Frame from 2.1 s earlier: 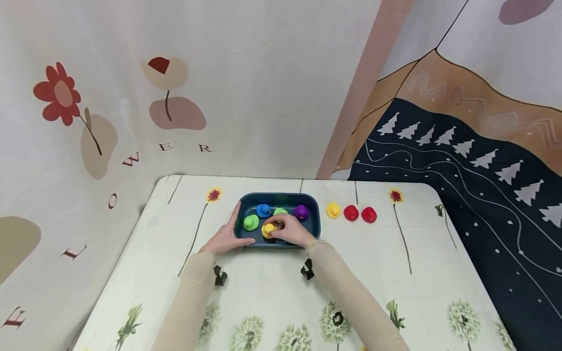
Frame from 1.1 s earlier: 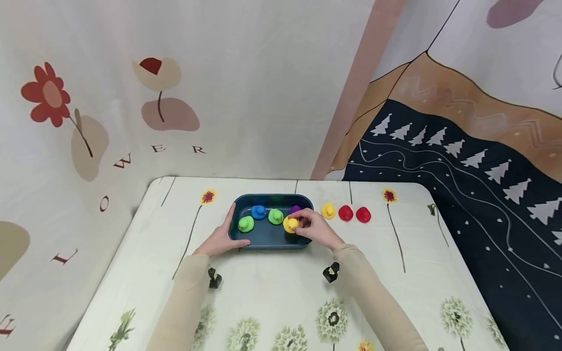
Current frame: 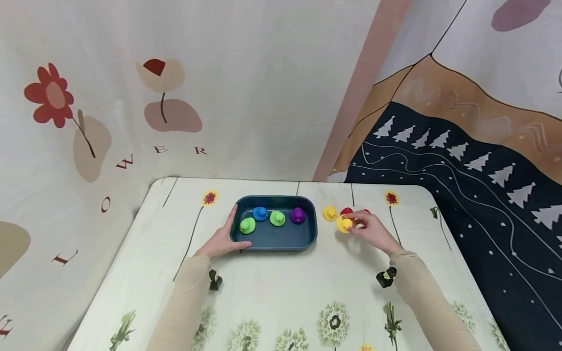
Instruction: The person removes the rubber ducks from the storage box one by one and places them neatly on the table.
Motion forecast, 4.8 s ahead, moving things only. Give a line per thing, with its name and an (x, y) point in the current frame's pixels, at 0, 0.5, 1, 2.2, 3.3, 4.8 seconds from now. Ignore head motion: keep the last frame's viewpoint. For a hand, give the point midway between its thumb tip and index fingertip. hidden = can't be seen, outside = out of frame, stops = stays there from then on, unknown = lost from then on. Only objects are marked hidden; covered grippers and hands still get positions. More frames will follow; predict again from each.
yellow rubber duck: (345, 224) (375, 217) (383, 217) stops
right hand: (338, 224) (371, 217) (378, 216) (379, 219) (365, 202) (292, 213)

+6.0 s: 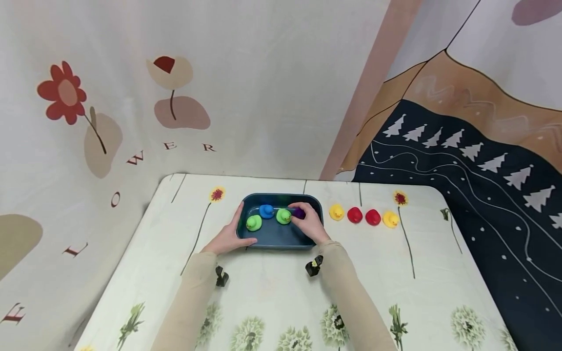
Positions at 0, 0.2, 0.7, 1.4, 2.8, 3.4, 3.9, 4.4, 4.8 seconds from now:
green rubber duck: (284, 216) (284, 216) (284, 217) (287, 216) (322, 218) (337, 221) (338, 229) stops
right hand: (281, 213) (277, 214) (275, 215) (278, 214) (316, 213) (331, 217) (331, 224) stops

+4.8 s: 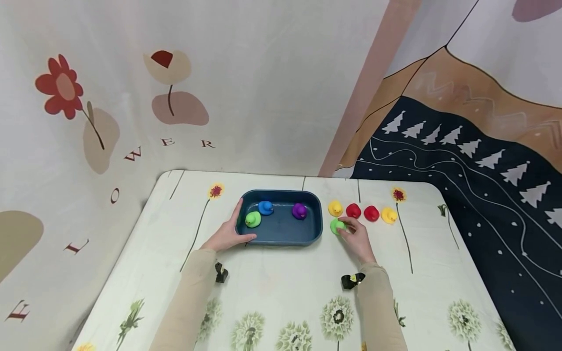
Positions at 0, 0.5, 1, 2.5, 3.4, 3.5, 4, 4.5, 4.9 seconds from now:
purple rubber duck: (299, 211) (299, 211) (299, 211) (299, 210) (289, 218) (288, 218) (287, 221) (287, 221) (293, 219)
right hand: (331, 224) (332, 222) (323, 215) (284, 209) (277, 218) (277, 219) (276, 220) (278, 218) (284, 216)

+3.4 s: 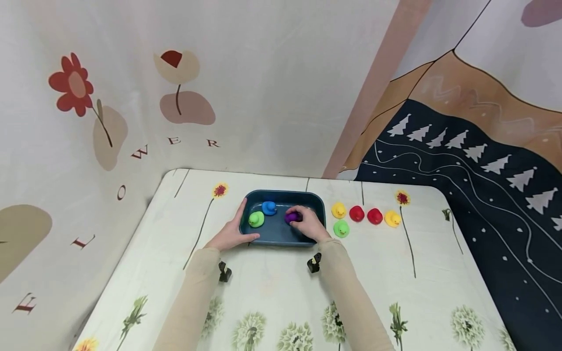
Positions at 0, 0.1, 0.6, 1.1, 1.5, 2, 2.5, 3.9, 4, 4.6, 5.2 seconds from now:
purple rubber duck: (292, 218) (291, 219) (290, 221) (291, 221) (297, 219) (306, 220) (319, 220) (351, 226) (353, 227) (359, 232) (360, 231)
right hand: (281, 219) (280, 219) (280, 220) (281, 219) (287, 217) (298, 218) (311, 217) (344, 223) (346, 224) (352, 229) (353, 229)

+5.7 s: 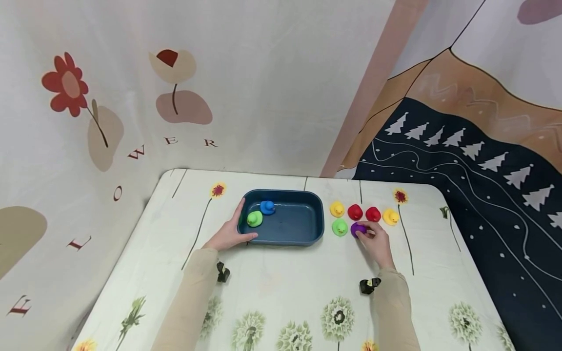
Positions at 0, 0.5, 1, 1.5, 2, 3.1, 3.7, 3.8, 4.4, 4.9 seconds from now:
right hand: (351, 228) (351, 227) (340, 222) (318, 221) (296, 223) (261, 221) (247, 220) (246, 219) (243, 224) (246, 226)

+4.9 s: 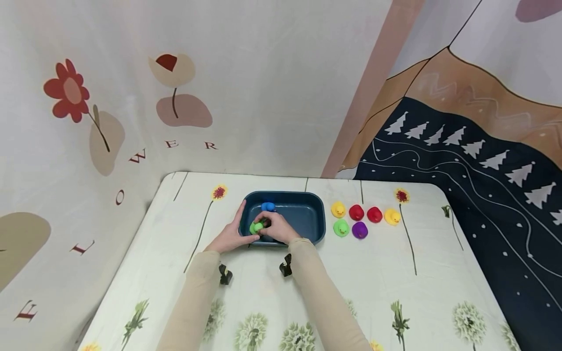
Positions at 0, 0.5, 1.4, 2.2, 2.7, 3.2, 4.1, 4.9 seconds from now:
green rubber duck: (256, 228) (260, 226) (281, 221) (303, 219) (316, 218) (336, 220) (363, 221) (378, 230)
right hand: (247, 228) (252, 224) (274, 221) (296, 218) (310, 217) (331, 219) (358, 221) (375, 228)

